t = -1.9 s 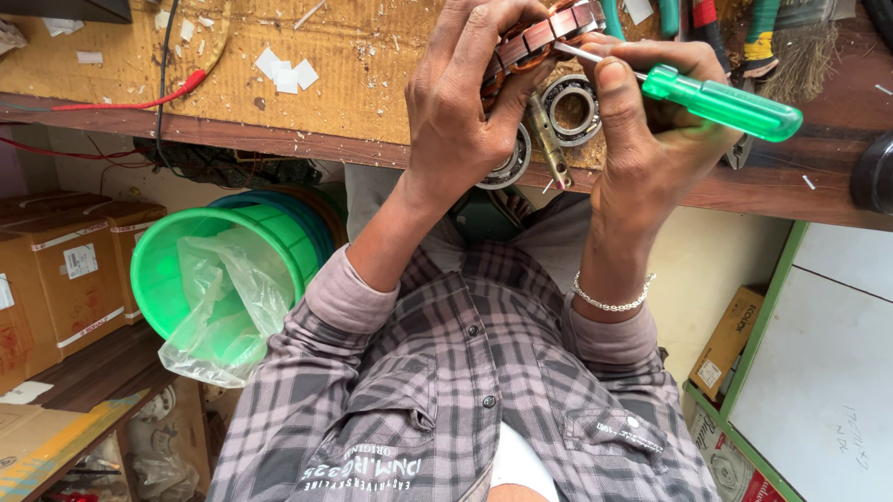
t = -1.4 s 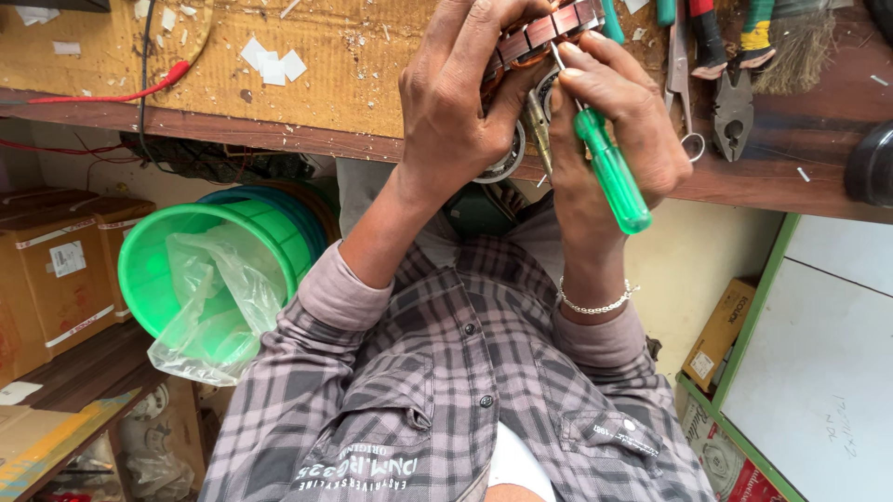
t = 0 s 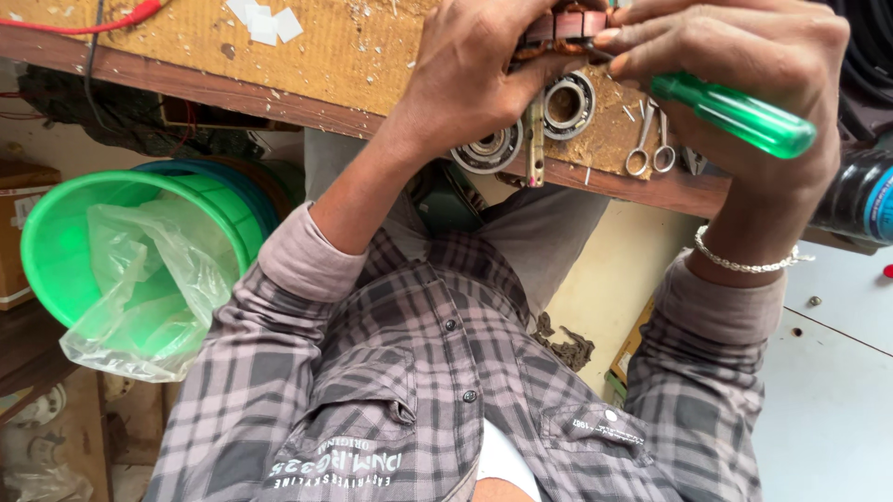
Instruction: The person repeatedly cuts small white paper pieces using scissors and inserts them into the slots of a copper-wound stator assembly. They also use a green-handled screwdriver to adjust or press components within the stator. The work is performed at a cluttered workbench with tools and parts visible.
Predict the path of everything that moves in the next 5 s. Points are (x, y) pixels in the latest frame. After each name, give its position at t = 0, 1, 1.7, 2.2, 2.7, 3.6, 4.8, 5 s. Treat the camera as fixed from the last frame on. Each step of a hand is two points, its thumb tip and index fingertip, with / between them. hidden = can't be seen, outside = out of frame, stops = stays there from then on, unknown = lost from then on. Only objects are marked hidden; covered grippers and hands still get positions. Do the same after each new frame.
copper-wound stator with shaft: (561, 29) (553, 43) (555, 63) (558, 87) (503, 162) stops
green-handled screwdriver: (705, 102) (696, 42) stops
steel scissors: (652, 128) (652, 128) (652, 128) (652, 128) (652, 128) (691, 110) (483, 246) (481, 237)
small white paper piece: hidden hidden hidden hidden hidden (312, 108) (470, 189) (469, 192)
left hand: (572, 63)/outside (526, 65)/(538, 10) (547, 79)/(568, 13) (549, 94)/(589, 59) unknown
right hand: (645, 84)/(631, 62) (664, 72)/(677, 85) (558, 111)/(570, 85) (591, 97)/(582, 100) (688, 125)/(685, 109) (682, 168)/(704, 147) (476, 327)/(459, 267) (471, 321)/(459, 266)

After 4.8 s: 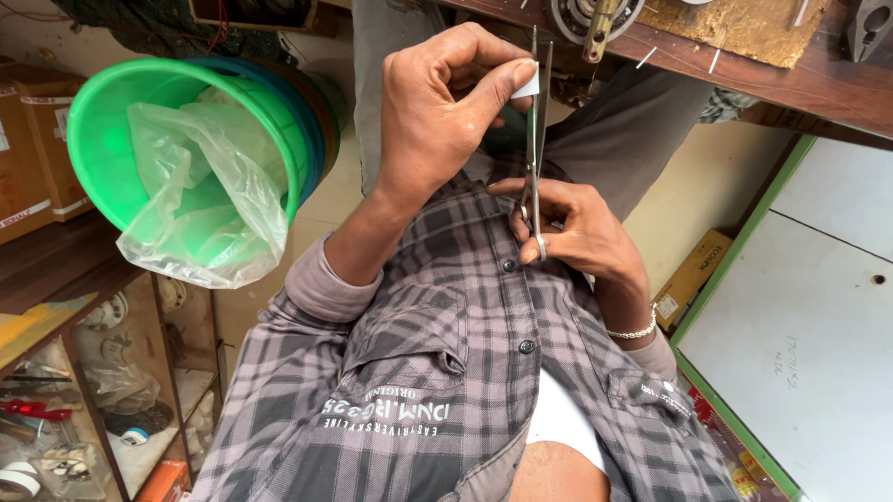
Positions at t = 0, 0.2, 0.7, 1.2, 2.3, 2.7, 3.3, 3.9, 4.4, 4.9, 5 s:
steel scissors: (533, 160) (532, 150) (541, 136) (562, 117) (516, 139) (516, 139) (815, 52) outside stops
small white paper piece: (526, 81) (524, 86) (493, 38) (451, 93) (503, 74) (505, 67) (481, 83) (513, 135) (522, 144) (540, 127) (545, 132)
left hand: (526, 61)/(527, 63) (522, 64)/(525, 64) (481, 32)/(488, 25) (448, 95)/(462, 58) (494, 60)/(496, 57) (496, 51)/(499, 51) (471, 82)/(471, 71) (500, 127)/(504, 125) (511, 140)/(514, 135) (530, 131)/(527, 128) (540, 127)/(530, 125)
right hand: (515, 259)/(497, 192) (509, 252)/(496, 191) (506, 235)/(505, 201) (501, 223)/(507, 165) (496, 252)/(481, 191) (494, 243)/(485, 188) (735, 103)/(796, 55) (717, 63)/(704, 34) (530, 148)/(539, 132) (541, 127)/(560, 122) (542, 128)/(556, 121)

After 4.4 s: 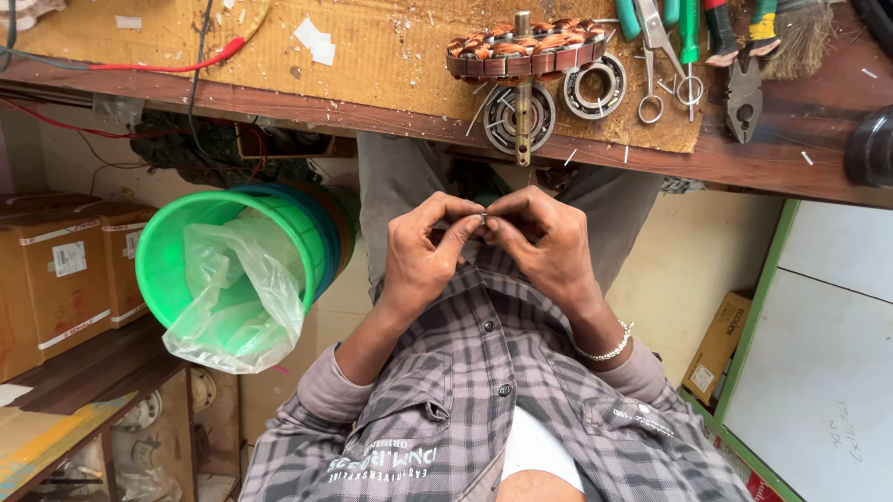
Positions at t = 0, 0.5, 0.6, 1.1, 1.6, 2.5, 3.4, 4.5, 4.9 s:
copper-wound stator with shaft: (526, 54) (526, 54) (526, 54) (526, 54) (526, 54) (526, 54) (526, 54) (526, 54) (511, 13)
small white paper piece: (483, 218) (489, 204) (492, 207) (508, 208) (504, 208) (496, 207) (486, 197) (613, 113) (552, 43)
left hand: (473, 215)/(476, 211) (481, 208)/(479, 205) (486, 204)/(479, 203) (502, 208)/(500, 198) (479, 203)/(482, 196) (487, 205)/(486, 207) (475, 201)/(473, 193) (515, 99)/(528, 37) (525, 34)/outside
right hand: (490, 220)/(494, 207) (490, 204)/(503, 199) (491, 204)/(502, 198) (508, 218)/(515, 194) (490, 207)/(501, 196) (502, 216)/(512, 205) (489, 202)/(494, 187) (624, 106)/(639, 101) (567, 35)/(573, 37)

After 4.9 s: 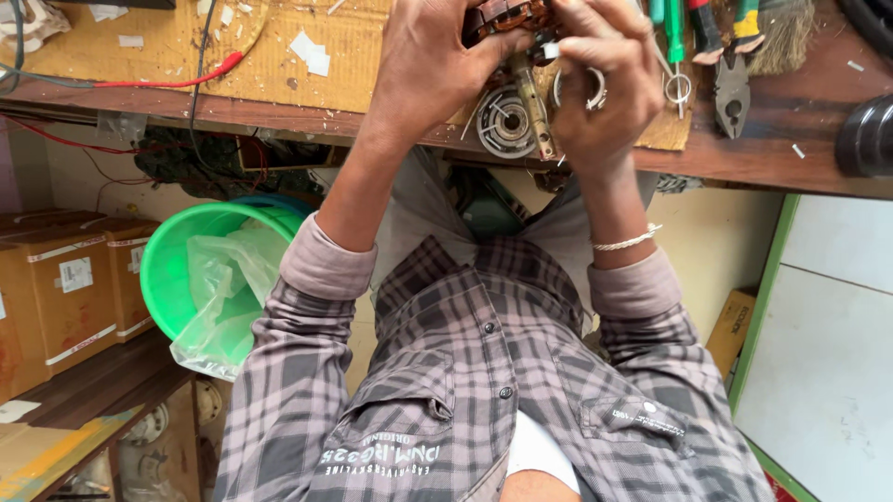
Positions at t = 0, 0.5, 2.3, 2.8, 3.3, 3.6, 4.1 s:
copper-wound stator with shaft: (508, 20) (519, 4) (542, 33) (546, 34) (549, 44) (543, 84) (529, 104)
small white paper piece: (550, 50) (534, 62) (552, 51) (550, 52) (550, 59) (536, 104) (539, 127)
left hand: (523, 40)/(500, 1) (527, 30)/outside (536, 61)/(548, 8) (536, 61)/(547, 15) (542, 66)/(555, 22) (523, 109)/(539, 62) (523, 136)/(517, 87)
right hand: (566, 41)/(572, 43) (544, 59)/(560, 48) (570, 58)/(566, 52) (564, 61)/(560, 51) (549, 69)/(550, 61) (533, 116)/(573, 61) (543, 125)/(551, 62)

